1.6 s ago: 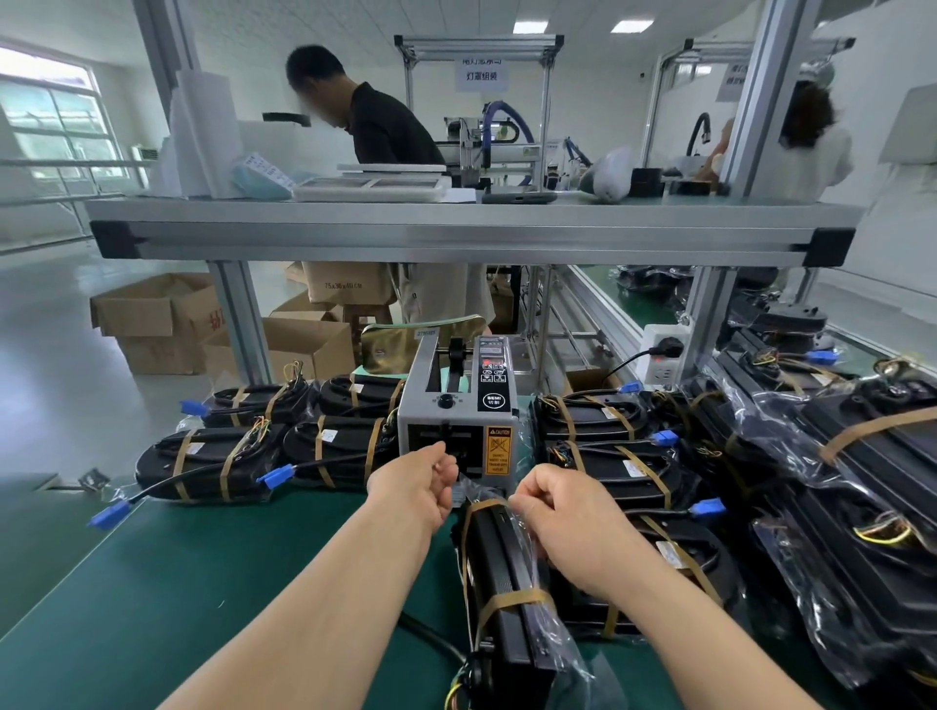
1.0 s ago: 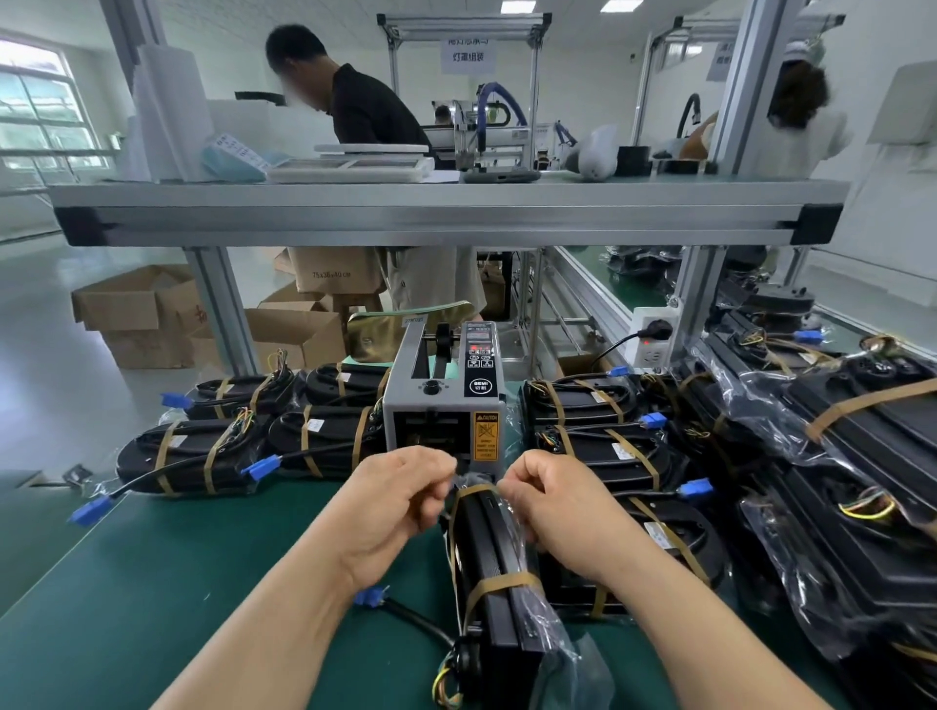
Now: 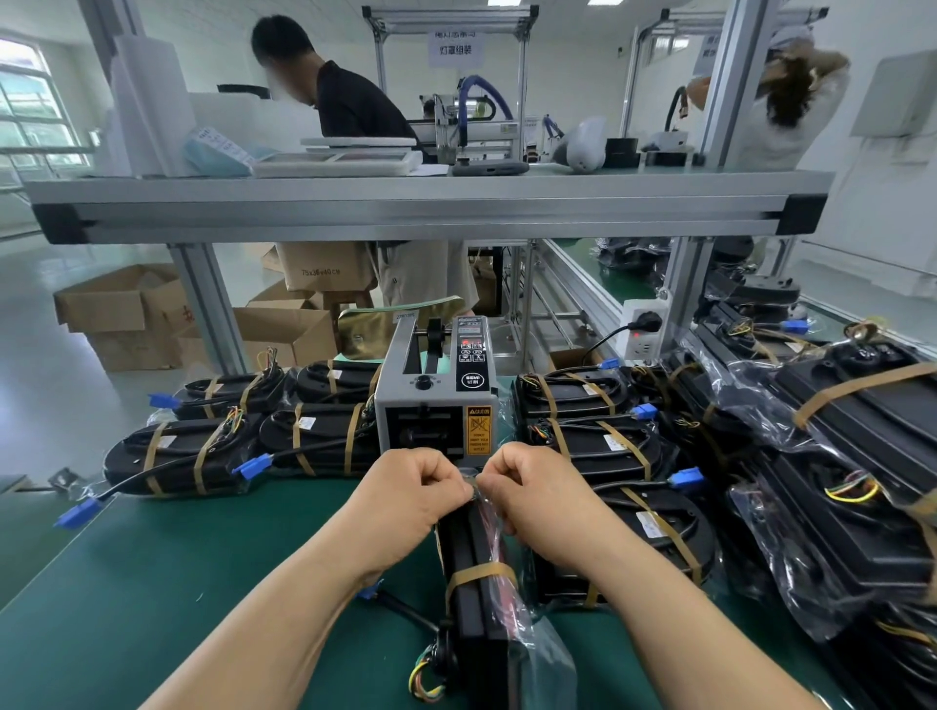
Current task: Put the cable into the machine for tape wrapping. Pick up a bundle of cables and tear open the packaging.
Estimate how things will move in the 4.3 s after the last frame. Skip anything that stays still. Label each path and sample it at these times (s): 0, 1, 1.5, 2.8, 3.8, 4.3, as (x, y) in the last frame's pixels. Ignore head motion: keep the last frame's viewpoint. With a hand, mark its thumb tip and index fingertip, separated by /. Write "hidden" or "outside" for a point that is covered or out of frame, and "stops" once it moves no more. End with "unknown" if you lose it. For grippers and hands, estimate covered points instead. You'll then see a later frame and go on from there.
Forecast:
black taped cable unit in plastic wrap: (480, 586) (485, 584) (523, 610) (278, 340) (315, 353) (318, 369)
black taped cable unit in plastic wrap: (627, 542) (627, 542) (627, 542) (627, 542) (627, 542) (600, 540)
left hand: (470, 486)/(459, 504) (486, 489)/(465, 481) (438, 556)/(489, 498) (221, 308)/(237, 349) (321, 341)/(313, 349) (570, 494)/(560, 512)
right hand: (475, 471)/(480, 488) (485, 474)/(489, 494) (423, 513)/(470, 473) (271, 465)/(254, 413) (346, 464)/(333, 429) (638, 522)/(647, 482)

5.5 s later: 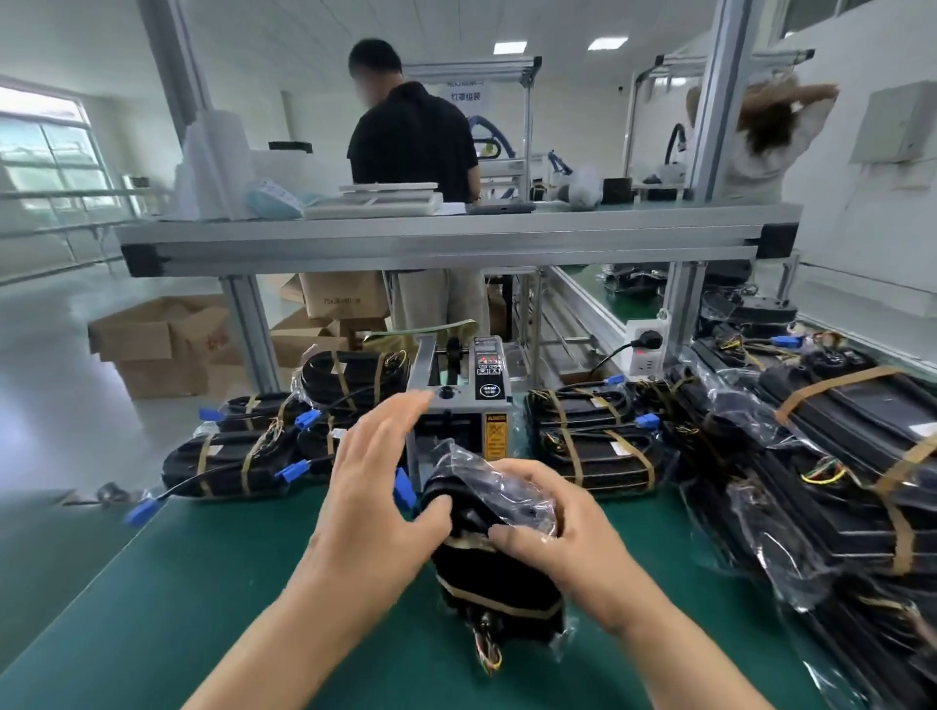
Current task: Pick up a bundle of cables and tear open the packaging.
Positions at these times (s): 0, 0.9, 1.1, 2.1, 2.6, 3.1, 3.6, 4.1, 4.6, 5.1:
black taped cable unit in plastic wrap: (498, 553) (490, 567) (500, 553) (533, 538) (528, 537) (528, 537) (529, 541) (526, 540) (524, 540) (533, 538)
left hand: (447, 501)/(444, 396) (520, 430)/(508, 446) (511, 418)/(506, 432) unknown
right hand: (484, 533)/(481, 473) (476, 576)/(465, 490) (489, 557)/(487, 474) (500, 526)/(526, 460) (494, 542)/(514, 472) (491, 541)/(516, 470) (494, 542)/(513, 473) (495, 542)/(511, 465) (494, 545)/(510, 470) (502, 539)/(523, 462)

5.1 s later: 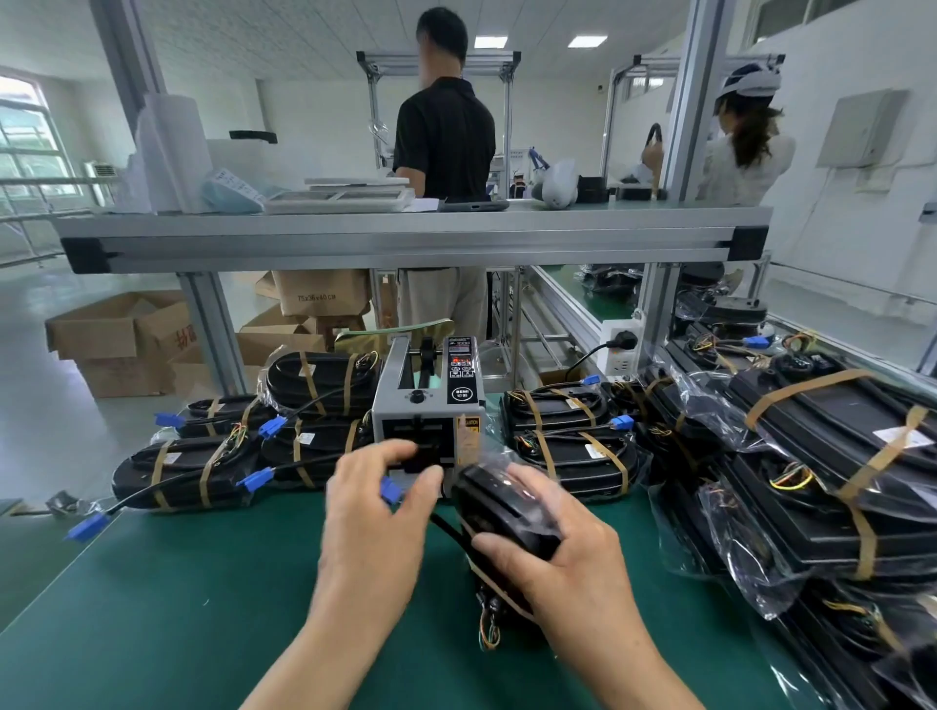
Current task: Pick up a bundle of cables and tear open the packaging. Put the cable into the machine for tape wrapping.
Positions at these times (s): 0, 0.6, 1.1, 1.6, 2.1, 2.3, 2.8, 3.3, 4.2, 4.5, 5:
black taped cable unit in plastic wrap: (505, 545) (451, 540) (469, 556) (471, 549) (482, 534) (487, 532) (485, 538) (495, 540) (491, 543) (491, 544) (500, 547)
left hand: (432, 466)/(421, 451) (445, 579)/(446, 481) (465, 582)/(469, 484) (397, 440)/(407, 443) (421, 439)/(422, 444) (413, 440)/(413, 439) (420, 417)/(425, 424) (505, 515)/(517, 529) (513, 520)/(500, 532) (498, 495)/(477, 522) (487, 501)/(492, 506)
right hand: (468, 553)/(490, 473) (531, 528)/(509, 473) (515, 505)/(483, 508) (551, 510)/(510, 523) (567, 511)/(527, 518) (574, 516)/(532, 520) (566, 518)/(525, 525) (559, 524)/(517, 528) (555, 528)/(515, 530) (555, 528)/(513, 531) (493, 447)/(480, 447)

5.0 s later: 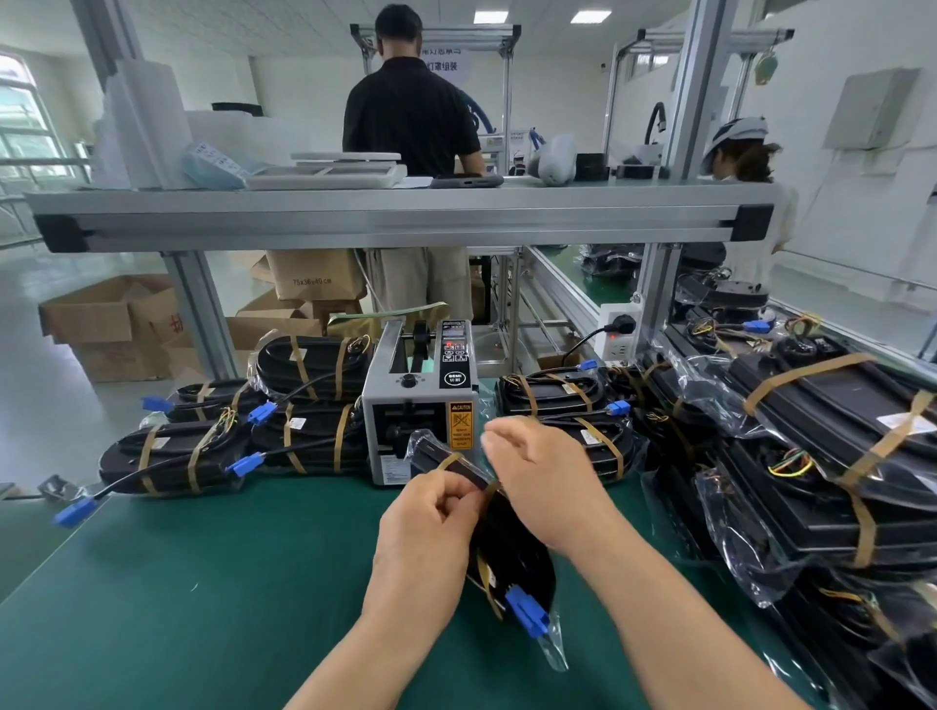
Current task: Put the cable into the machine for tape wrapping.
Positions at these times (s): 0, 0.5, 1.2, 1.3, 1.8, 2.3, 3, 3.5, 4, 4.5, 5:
black taped cable unit in plastic wrap: (490, 534) (474, 537) (483, 532) (484, 531) (483, 538) (485, 537) (484, 537) (483, 540) (486, 541) (488, 539) (492, 506)
left hand: (478, 487)/(483, 492) (390, 451)/(393, 454) (410, 423)/(403, 428) (403, 421)/(396, 427) (437, 436)/(434, 456) (433, 439)/(430, 455) (435, 437)/(432, 456) (451, 445)/(430, 444) (441, 441)/(437, 452) (398, 448)/(414, 458) (425, 442)/(419, 405)
right hand: (484, 432)/(471, 432) (423, 489)/(444, 490) (437, 476)/(457, 481) (439, 477)/(456, 483) (434, 480)/(456, 484) (437, 477)/(454, 478) (435, 480)/(456, 481) (433, 481)/(452, 478) (435, 480)/(453, 479) (383, 493)/(445, 478) (484, 457)/(452, 409)

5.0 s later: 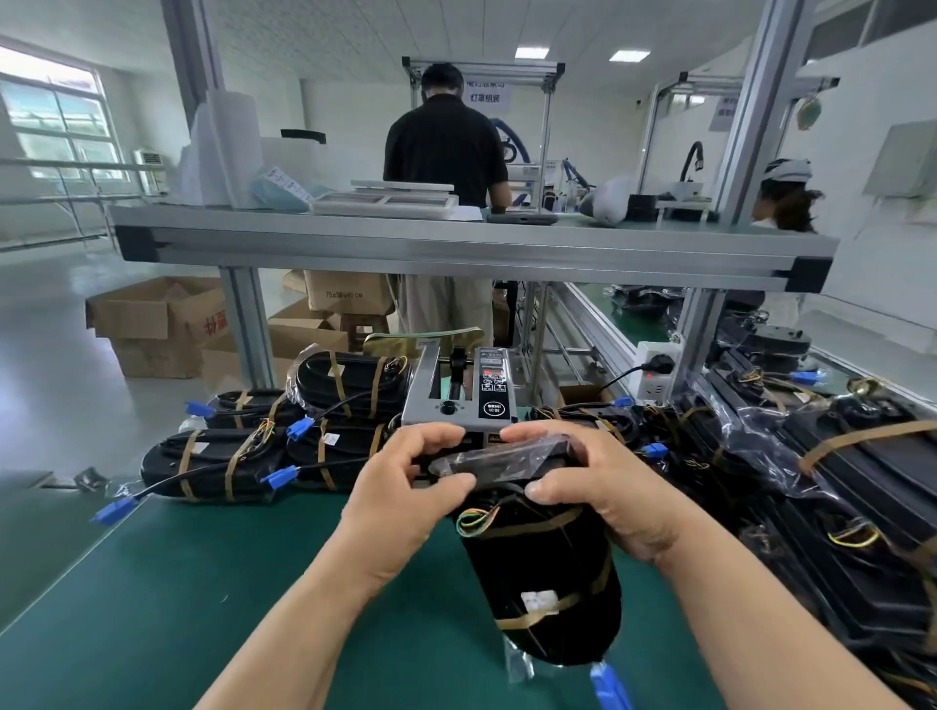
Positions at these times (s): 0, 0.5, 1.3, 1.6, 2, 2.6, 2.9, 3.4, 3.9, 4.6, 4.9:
black taped cable unit in plastic wrap: (536, 549) (560, 586) (553, 537) (545, 532) (534, 530) (522, 553) (518, 548) (513, 549) (513, 551) (519, 552) (532, 553)
left hand: (468, 475)/(465, 437) (498, 493)/(513, 484) (425, 458)/(432, 467) (437, 447)/(438, 457) (443, 451)/(433, 456) (513, 476)/(512, 495) (501, 488)/(501, 507) (499, 493)/(496, 507) (521, 500)/(471, 496) (479, 478)/(438, 474) (495, 476)/(502, 469)
right hand: (533, 498)/(499, 444) (570, 513)/(542, 471) (576, 483)/(575, 453) (565, 483)/(559, 458) (545, 487)/(539, 460) (539, 508)/(512, 482) (554, 494)/(505, 481) (545, 504)/(498, 489) (543, 507)/(497, 485) (562, 506)/(513, 490) (591, 511)/(541, 496)

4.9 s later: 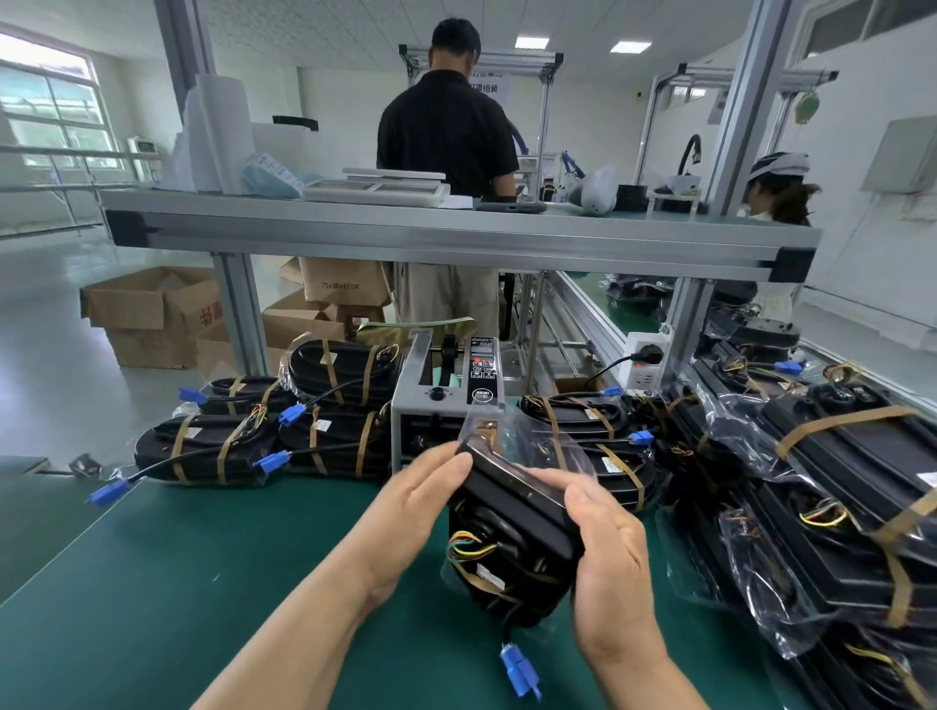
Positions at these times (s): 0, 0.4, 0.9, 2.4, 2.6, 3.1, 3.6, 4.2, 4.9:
black taped cable unit in plastic wrap: (512, 530) (465, 500) (449, 552) (480, 560) (482, 571) (484, 576) (484, 580) (480, 579) (479, 571)
left hand: (477, 456)/(486, 452) (515, 476)/(495, 450) (539, 591)/(519, 513) (420, 433)/(420, 440) (464, 469)/(458, 493) (514, 550)/(500, 566) (512, 551)/(498, 572) (529, 563)/(491, 546) (513, 575)/(470, 544)
right hand: (569, 490)/(521, 475) (533, 517)/(525, 490) (536, 526)/(527, 528) (556, 549)/(552, 572) (551, 548)/(545, 573) (549, 548)/(541, 569) (542, 549)/(538, 574) (539, 552)/(535, 575) (540, 541)/(540, 567)

